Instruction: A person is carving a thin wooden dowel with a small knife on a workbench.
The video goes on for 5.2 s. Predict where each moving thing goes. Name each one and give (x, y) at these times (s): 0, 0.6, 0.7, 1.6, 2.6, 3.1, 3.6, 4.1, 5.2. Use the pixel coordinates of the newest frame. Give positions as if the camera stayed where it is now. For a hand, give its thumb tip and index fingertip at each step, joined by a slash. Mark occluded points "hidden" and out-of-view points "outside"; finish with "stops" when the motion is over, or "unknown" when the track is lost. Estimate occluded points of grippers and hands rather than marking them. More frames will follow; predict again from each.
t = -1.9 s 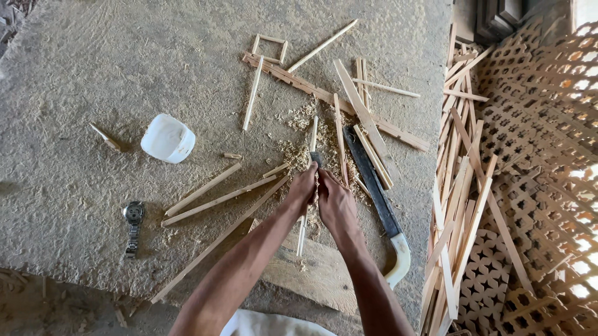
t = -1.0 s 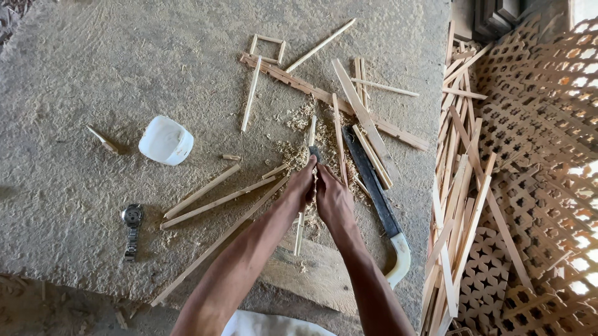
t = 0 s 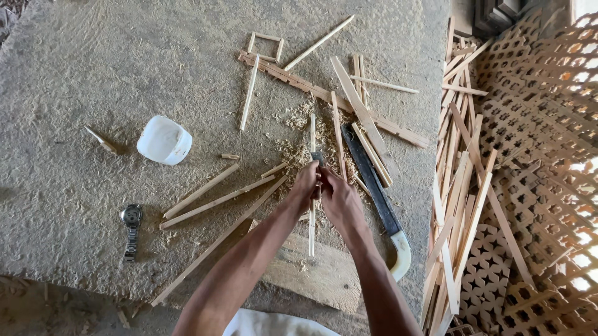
left hand: (318, 160)/(323, 173) (319, 162)/(324, 175) (319, 160)/(325, 174) (312, 162)/(321, 179) (315, 162)/(316, 182) (314, 161)/(316, 184) (312, 159)/(313, 186) (312, 158)/(315, 183) (317, 161)/(325, 177)

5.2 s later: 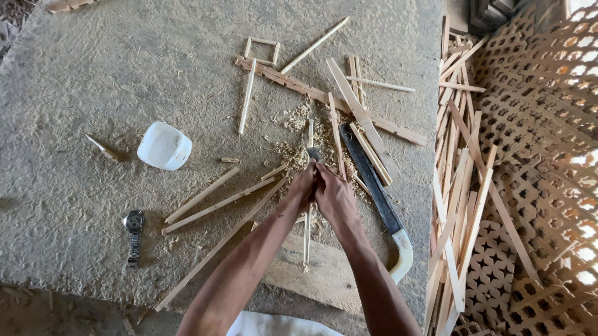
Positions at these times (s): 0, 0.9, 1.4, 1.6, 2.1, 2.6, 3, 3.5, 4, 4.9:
left hand: (317, 162)/(325, 179) (314, 157)/(320, 182) (319, 156)/(323, 181) (315, 159)/(324, 185) (313, 165)/(322, 179) (309, 167)/(310, 185) (310, 166)/(311, 189) stops
right hand: (321, 184)/(316, 168) (320, 180)/(316, 164) (322, 171)/(318, 157) (321, 171)/(316, 157) (322, 192)/(317, 172) (320, 195)/(317, 175) (321, 193)/(316, 173) (322, 190)/(316, 170) (321, 189)/(317, 169) (319, 185)/(316, 168)

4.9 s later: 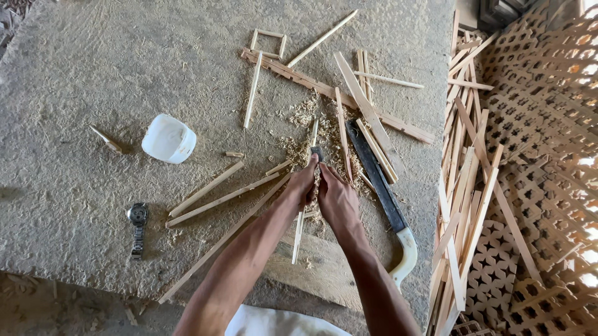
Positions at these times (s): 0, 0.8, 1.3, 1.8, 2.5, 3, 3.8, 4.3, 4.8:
thin pale wooden dowel: (306, 191) (308, 196) (305, 195) (306, 195) (307, 197) (318, 200) (306, 153) (309, 155) (314, 184)
red-handled carving knife: (320, 166) (322, 172) (317, 168) (318, 168) (321, 165) (340, 183) stops
left hand: (313, 158)/(315, 188) (312, 164)/(317, 180) (317, 161)/(322, 180) (314, 162)/(321, 181) (319, 158)/(324, 183) (318, 179)/(329, 191) (300, 146)/(302, 148) (308, 163)/(310, 157) (311, 189)/(315, 158)
right hand: (323, 180)/(321, 163) (325, 189)/(321, 167) (322, 189)/(316, 168) (318, 182)/(314, 169) (325, 178)/(322, 164) (338, 197)/(342, 178) (337, 201)/(335, 184) (329, 210)/(329, 196) (309, 210)/(318, 190)

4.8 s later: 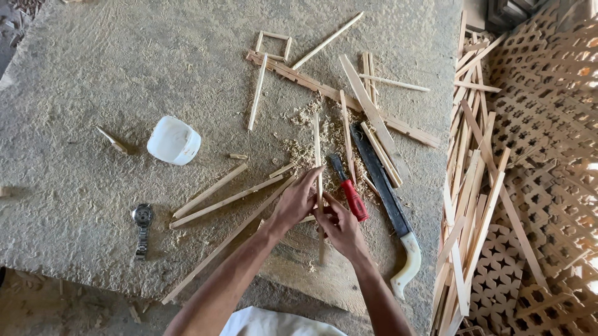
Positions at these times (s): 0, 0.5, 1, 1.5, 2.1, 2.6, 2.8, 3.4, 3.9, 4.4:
red-handled carving knife: (349, 189) (346, 185) (339, 188) (329, 173) (328, 171) (327, 172) (327, 169) (329, 169) (329, 167) (330, 150)
left hand: (316, 193)/(320, 162) (327, 188)/(317, 165) (326, 193)/(324, 181) (322, 191)/(322, 184) (317, 191)/(319, 180) (318, 190)/(321, 181) (318, 188)/(322, 182) (316, 194)/(317, 188) (320, 190)/(319, 185) (322, 189)/(322, 188)
right hand: (315, 215)/(324, 194) (346, 204)/(355, 179) (340, 206)/(345, 180) (330, 187)/(332, 163) (329, 182)/(329, 162) (328, 181)/(328, 162) (329, 182)/(329, 162) (331, 186)/(329, 161) (330, 177)/(331, 157) (328, 158)/(329, 144)

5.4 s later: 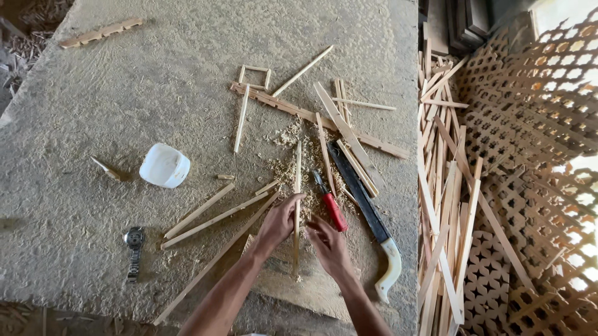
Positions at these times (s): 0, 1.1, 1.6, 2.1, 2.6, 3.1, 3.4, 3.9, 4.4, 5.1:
red-handled carving knife: (330, 201) (320, 202) (303, 194) (308, 195) (303, 191) (306, 192) (308, 181) (309, 192) (305, 190) (308, 182)
left hand: (290, 218)/(304, 195) (291, 207)/(288, 189) (291, 205)/(291, 189) (300, 197)/(298, 184) (296, 198)/(297, 185) (295, 199)/(295, 187) stops
right hand: (310, 229)/(313, 211) (312, 213)/(323, 194) (298, 205)/(302, 183) (306, 199)/(307, 184) (304, 200)/(306, 183) (305, 200)/(308, 182) (308, 189)/(308, 173) (309, 200)/(308, 183) (306, 197)/(305, 180) (307, 189)/(307, 173)

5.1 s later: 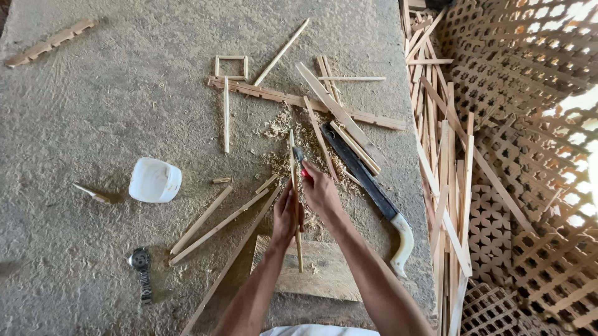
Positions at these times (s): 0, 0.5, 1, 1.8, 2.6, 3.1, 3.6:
red-handled carving knife: (305, 172) (305, 172) (317, 196) (317, 199) (327, 196) stops
left hand: (290, 193)/(292, 180) (290, 197)/(293, 182) (294, 192)/(301, 188) stops
right hand: (306, 180)/(303, 164) (304, 177)/(304, 162) (313, 206)/(316, 190) (310, 213)/(315, 192) (307, 220)/(309, 198) unknown

